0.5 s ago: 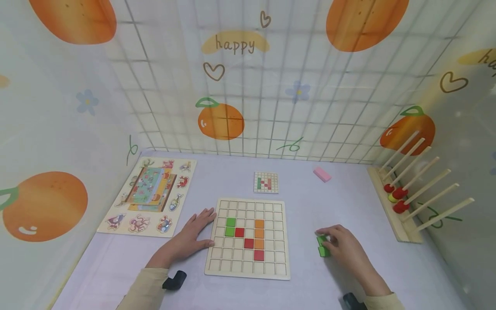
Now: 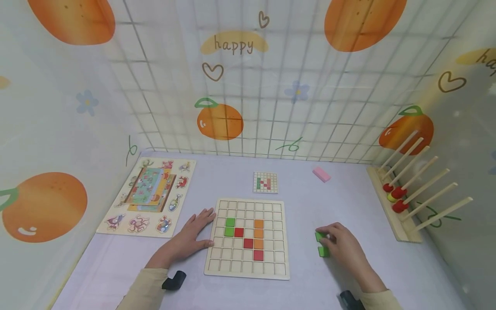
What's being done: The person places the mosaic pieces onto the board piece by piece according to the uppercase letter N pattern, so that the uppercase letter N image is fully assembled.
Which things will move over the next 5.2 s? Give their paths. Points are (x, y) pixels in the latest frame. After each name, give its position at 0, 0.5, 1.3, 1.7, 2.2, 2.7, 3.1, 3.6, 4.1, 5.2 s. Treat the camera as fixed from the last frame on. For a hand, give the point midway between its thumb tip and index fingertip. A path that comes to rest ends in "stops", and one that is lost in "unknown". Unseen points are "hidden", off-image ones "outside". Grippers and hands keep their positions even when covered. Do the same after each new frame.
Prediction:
green square mosaic tile: (319, 236) (318, 235) (308, 235) (297, 236) (276, 235) (251, 235) (234, 239) (227, 242) stops
right hand: (317, 236) (316, 236) (308, 234) (297, 234) (274, 234) (250, 234) (233, 237) (225, 241) (226, 240) (259, 235)

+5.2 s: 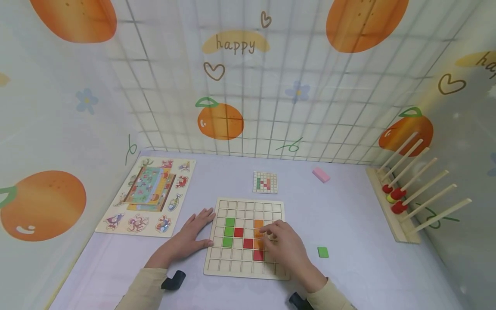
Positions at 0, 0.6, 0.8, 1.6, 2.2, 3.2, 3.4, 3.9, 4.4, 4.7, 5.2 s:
green square mosaic tile: (323, 252) hidden hidden (321, 247) (309, 238) (287, 232) (277, 232) (251, 235) (228, 246) (225, 251) (225, 254)
right hand: (259, 235) (300, 236) (307, 238) (318, 248) (308, 237) (286, 230) (277, 231) (250, 234) (229, 244) (224, 249) (224, 252)

